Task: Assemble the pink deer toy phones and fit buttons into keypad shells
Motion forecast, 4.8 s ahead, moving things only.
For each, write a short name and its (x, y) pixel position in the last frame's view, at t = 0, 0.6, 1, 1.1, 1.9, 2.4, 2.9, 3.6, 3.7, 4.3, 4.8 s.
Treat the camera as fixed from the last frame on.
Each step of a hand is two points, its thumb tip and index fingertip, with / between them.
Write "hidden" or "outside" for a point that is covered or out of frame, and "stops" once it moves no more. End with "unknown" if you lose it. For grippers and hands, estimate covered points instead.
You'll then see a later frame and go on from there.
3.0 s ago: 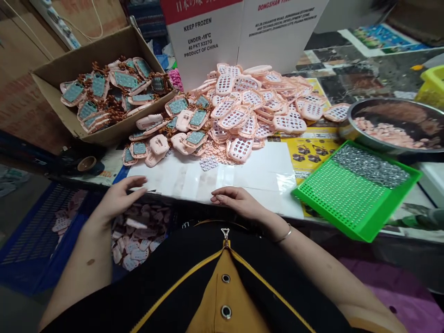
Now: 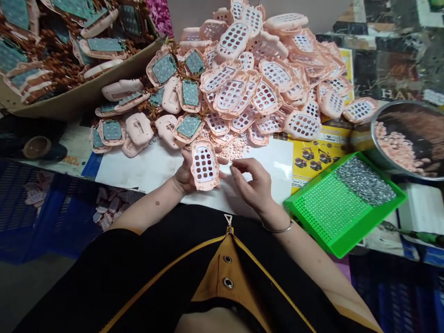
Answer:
pink keypad shell: (204, 166) (206, 197) (209, 189) (212, 172) (218, 164) (215, 167) (180, 165) (179, 177) (187, 178) (202, 176) (201, 186)
white button sheet: (201, 159) (201, 159) (201, 159) (201, 159) hidden hidden (206, 159) (217, 149) (225, 152) (233, 157) (207, 174)
left hand: (185, 149)/(221, 150) (201, 166)/(229, 168) (195, 191)/(225, 180) (196, 168)/(226, 168) (209, 146)/(230, 149) (204, 159)/(226, 153) (162, 171)/(188, 146) (167, 179)/(192, 151) (176, 179)/(200, 151) (192, 167)/(215, 158) (187, 170)/(218, 169)
right hand: (234, 168)/(232, 164) (219, 193)/(214, 195) (232, 160)/(228, 155) (231, 159)/(227, 158) (215, 189)/(213, 183) (218, 190)/(212, 187) (211, 165)/(211, 163) (221, 153)/(217, 150) (228, 152)/(226, 152) (233, 159)/(236, 158) (218, 177)/(213, 178)

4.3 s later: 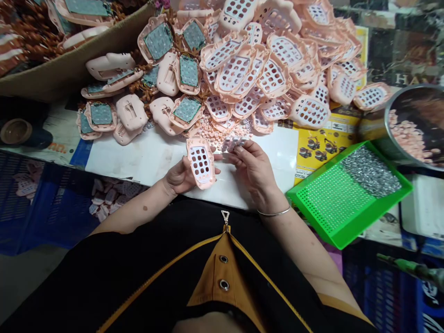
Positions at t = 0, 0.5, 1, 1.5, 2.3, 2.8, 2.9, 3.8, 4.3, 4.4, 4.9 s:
pink keypad shell: (201, 163) (200, 173) (199, 170) (193, 165) (305, 149) (297, 154) stops
pink keypad shell: hidden hidden hidden hidden hidden (287, 53) (290, 56) (223, 144) (202, 175) (194, 182) (158, 159)
white button sheet: (234, 144) (206, 162) (199, 169) (197, 161) (261, 156) (298, 154) stops
pink phone back with green circuit board: hidden hidden hidden hidden (184, 114) (184, 105) (184, 106) (166, 96) stops
left hand: (189, 154)/(214, 146) (184, 157)/(218, 158) (189, 146)/(215, 155) (191, 152)/(214, 150) (214, 163)/(220, 155) (212, 137)/(221, 132) (198, 131)/(204, 126) (191, 138)/(188, 126) (165, 129)/(208, 147) (178, 158)/(212, 171) (132, 145)/(174, 142)
right hand: (234, 147)/(236, 146) (217, 166)/(212, 167) (217, 187)/(197, 169) (202, 184)/(191, 165) (274, 149)/(282, 151) (283, 79)/(275, 85) (303, 67)/(299, 75) (228, 165)/(219, 158) (213, 175)/(211, 178) (208, 173)/(207, 175) (191, 133)/(191, 136)

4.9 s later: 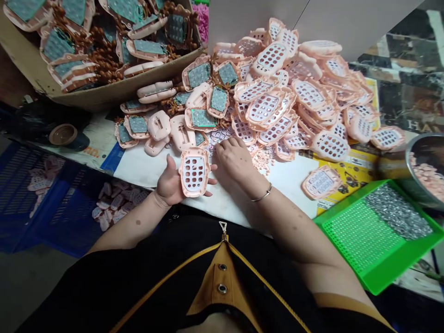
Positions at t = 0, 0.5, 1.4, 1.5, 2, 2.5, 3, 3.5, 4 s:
pink keypad shell: (194, 172) (206, 175) (204, 174) (203, 173) (217, 181) (224, 192) (223, 187) (223, 188) (219, 181)
white button sheet: (219, 139) (242, 148) (252, 198) (252, 198) (265, 185) (264, 195) (248, 179) (227, 187) (222, 183)
left hand: (177, 158)/(208, 158) (202, 160)/(220, 160) (199, 159)/(218, 162) (199, 158)/(218, 162) (216, 171)/(232, 172) (231, 194)/(248, 188) (220, 179)/(238, 175) (226, 180)/(241, 175) (215, 172)/(236, 172)
right hand: (218, 150)/(216, 153) (248, 148)/(244, 143) (265, 191)/(249, 181) (266, 200)/(248, 185) (277, 188)/(265, 185) (272, 192)/(265, 185) (254, 192)/(250, 188) (238, 209)/(223, 201) (263, 187)/(260, 177)

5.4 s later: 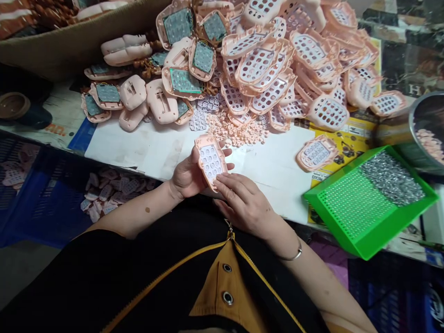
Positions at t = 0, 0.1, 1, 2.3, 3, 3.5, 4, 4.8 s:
pink keypad shell: (211, 162) (212, 162) (331, 147) stops
pink keypad shell: (327, 112) (327, 112) (324, 104) (321, 104) (209, 126) (173, 141) (169, 138) (216, 155)
white button sheet: (210, 160) (211, 160) (331, 146) stops
white button sheet: (202, 117) (202, 117) (202, 117) (202, 117) (202, 117) (202, 117) (201, 111) (242, 141)
left hand: (197, 147)/(223, 144) (198, 148)/(224, 145) (226, 116)/(229, 122) (231, 117)/(232, 121) (209, 129)/(216, 118) (156, 120)/(182, 128) (153, 118)/(185, 118) (204, 141)/(221, 142)
right hand: (219, 195)/(212, 184) (220, 194)/(214, 185) (318, 110)/(323, 102) (310, 120)/(327, 101) (204, 160)/(196, 149) (185, 134)/(178, 136) (200, 126)/(198, 127) (246, 153)/(236, 146)

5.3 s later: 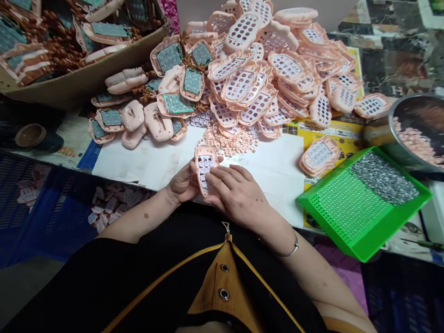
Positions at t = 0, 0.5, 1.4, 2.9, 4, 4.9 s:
pink keypad shell: (206, 170) (204, 171) (206, 170) (202, 167) (325, 155) (325, 155)
pink keypad shell: (239, 83) (239, 83) (239, 83) (239, 83) (231, 86) (199, 140)
white button sheet: (205, 167) (204, 169) (206, 168) (202, 162) (326, 155) (326, 155)
left hand: (194, 162)/(217, 160) (190, 158)/(215, 157) (192, 161)/(215, 155) (190, 158)/(217, 150) (240, 103)/(222, 95) (171, 132)/(207, 131)
right hand: (204, 194)/(204, 175) (205, 206)/(204, 172) (254, 156)/(256, 161) (208, 190)/(199, 175) (252, 144)/(254, 133) (219, 141)/(204, 135)

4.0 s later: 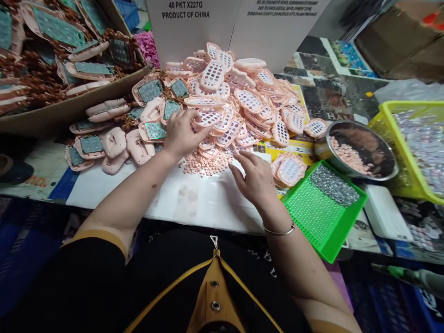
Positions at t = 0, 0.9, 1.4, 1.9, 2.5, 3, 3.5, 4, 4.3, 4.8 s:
pink keypad shell: (207, 118) (174, 168) (154, 200) (151, 196) (150, 197) (156, 176) (176, 193) (184, 197) stops
white button sheet: (183, 144) (183, 144) (183, 144) (183, 144) (182, 145) (189, 158) (200, 175) (185, 190) stops
left hand: (216, 132)/(200, 126) (154, 164)/(188, 157) (138, 174)/(173, 165) (144, 178)/(173, 176) (145, 174)/(171, 175) (139, 153)/(168, 151) (164, 170)/(187, 166) (177, 174)/(192, 170) (176, 175)/(194, 173) (175, 180)/(192, 173)
right hand: (230, 166)/(230, 155) (200, 166)/(186, 161) (187, 176)/(183, 160) (189, 155)/(190, 158) (187, 143)/(188, 149) (191, 146)/(191, 148) (206, 173)/(211, 170) (195, 203)/(185, 198) (188, 219)/(180, 206) (207, 191)/(203, 179)

